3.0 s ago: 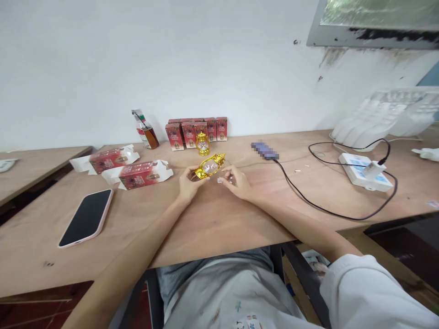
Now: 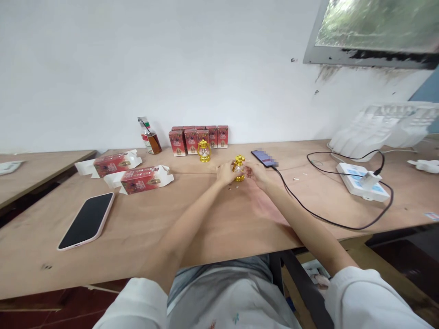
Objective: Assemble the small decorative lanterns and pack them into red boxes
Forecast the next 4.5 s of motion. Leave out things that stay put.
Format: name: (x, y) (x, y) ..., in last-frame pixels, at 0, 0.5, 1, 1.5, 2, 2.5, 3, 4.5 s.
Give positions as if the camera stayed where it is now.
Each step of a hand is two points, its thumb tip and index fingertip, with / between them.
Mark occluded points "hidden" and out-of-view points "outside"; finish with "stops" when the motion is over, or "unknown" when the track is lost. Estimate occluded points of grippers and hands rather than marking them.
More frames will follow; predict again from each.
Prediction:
red cardboard lantern box: (142, 180) (142, 180) (142, 180) (159, 173) (199, 179) (195, 181) (192, 180) (188, 185)
left hand: (244, 173)/(238, 163) (242, 172)/(237, 163) (211, 175)/(204, 155) (180, 177)/(174, 163) (210, 198)/(213, 179) (208, 189)/(206, 175) (198, 182)/(202, 167) (206, 190)/(206, 181)

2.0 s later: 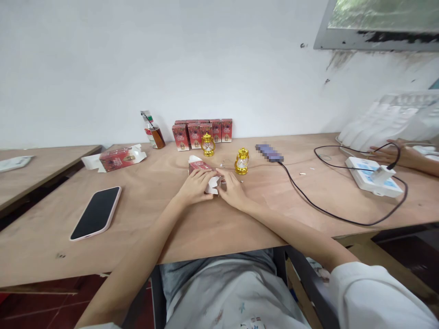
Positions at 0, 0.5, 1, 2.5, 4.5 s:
red cardboard lantern box: (204, 174) (199, 175) (196, 174) (192, 179) (201, 174)
left hand: (214, 193)/(218, 174) (212, 184)/(210, 170) (203, 177)/(206, 161) (211, 184)/(210, 175) (202, 176)/(191, 151)
right hand: (219, 186)/(214, 170) (220, 177)/(220, 177) (214, 185)/(210, 181) (215, 182)/(212, 173) (223, 176)/(221, 165)

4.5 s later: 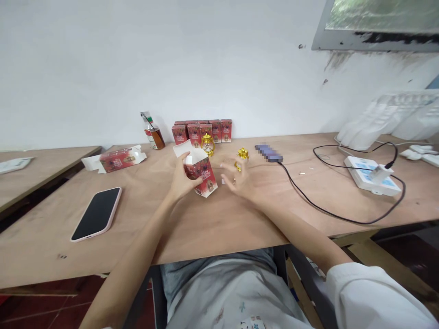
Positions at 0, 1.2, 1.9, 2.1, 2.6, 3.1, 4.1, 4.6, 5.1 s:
small gold lantern: (241, 161) (208, 153) (212, 161) (213, 163) (213, 171) hidden hidden hidden hidden
red cardboard lantern box: (201, 175) (212, 177) (213, 178) (213, 178) (214, 176) (213, 177) (210, 177) stops
left hand: (202, 176)/(190, 152) (217, 188)/(202, 164) (216, 187)/(200, 162) (216, 188)/(199, 160) (215, 188)/(196, 157) (212, 191)/(208, 165) (211, 188)/(198, 158) stops
right hand: (223, 176)/(220, 165) (207, 152)/(210, 135) (208, 165)/(213, 147) (211, 165)/(217, 153) (223, 149)/(216, 147) (211, 154)/(208, 143) (213, 164)/(202, 159) stops

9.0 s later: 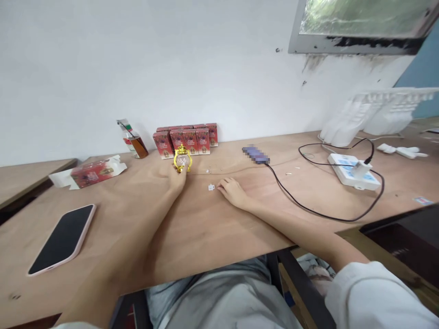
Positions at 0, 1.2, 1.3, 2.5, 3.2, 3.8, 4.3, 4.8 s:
small gold lantern: (182, 160) (199, 190) (200, 190) (196, 186) (201, 190) (196, 186) (199, 187) (202, 191)
silver button battery: hidden hidden hidden (227, 189) (207, 191) hidden hidden hidden
silver button battery: hidden hidden hidden hidden hidden (230, 191) (224, 189) (207, 192)
left hand: (187, 165)/(179, 161) (209, 194)/(206, 180) (210, 194)/(207, 179) (205, 190)/(202, 177) (212, 195)/(212, 181) (204, 191)/(202, 176) (205, 193)/(204, 178) (210, 194)/(210, 182)
right hand: (220, 188)/(219, 189) (206, 188)/(213, 184) (207, 190)/(208, 188) (227, 189)/(227, 192) (209, 194)/(207, 196) (232, 192)/(229, 193) (225, 190)/(221, 193) (208, 193)/(207, 195)

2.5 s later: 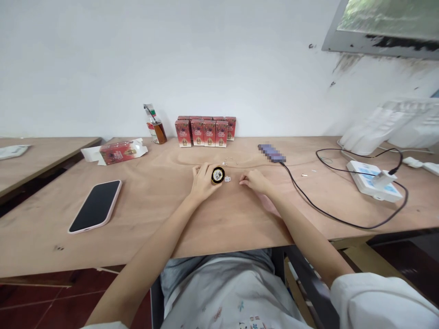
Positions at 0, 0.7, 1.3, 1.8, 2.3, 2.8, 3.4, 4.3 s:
small gold lantern: (215, 174) (220, 178) (216, 174) (218, 175) (221, 179) (217, 175) (211, 168) (223, 179)
silver button battery: (241, 182) (226, 180) hidden hidden hidden hidden hidden hidden
silver button battery: hidden hidden (243, 184) (239, 181) (226, 181) hidden hidden hidden
left hand: (220, 180)/(219, 167) (228, 185)/(229, 172) (220, 180)/(219, 166) (221, 182)/(221, 168) (226, 184)/(227, 172) (222, 178)/(223, 168) (215, 173)/(213, 159) (226, 185)/(228, 170)
right hand: (240, 182)/(240, 184) (227, 183)/(224, 185) (245, 185)/(242, 186) (240, 182)/(235, 184) (227, 182)/(224, 184) (223, 186)/(215, 179) (227, 184)/(224, 180) (228, 176)/(228, 176)

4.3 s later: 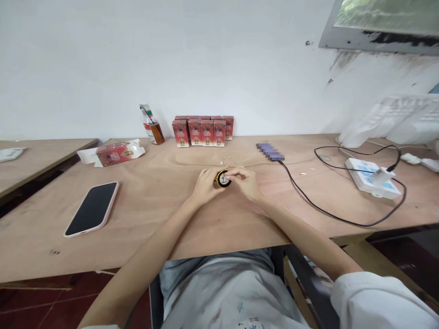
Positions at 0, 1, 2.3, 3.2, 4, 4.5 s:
small gold lantern: (221, 179) (221, 180) (222, 180) (221, 179) (213, 169) (203, 167)
small white battery cover: (227, 177) (226, 178) (226, 178) (224, 179) (216, 169) (206, 165)
left hand: (224, 185)/(226, 170) (225, 185)/(227, 171) (228, 185)/(228, 171) (227, 184)/(227, 171) (218, 175)/(217, 161) (206, 171)/(205, 158)
right hand: (226, 176)/(226, 176) (226, 176)/(226, 176) (226, 176)/(226, 178) (225, 181)/(227, 170) (229, 171)/(229, 170) (223, 164)/(222, 166)

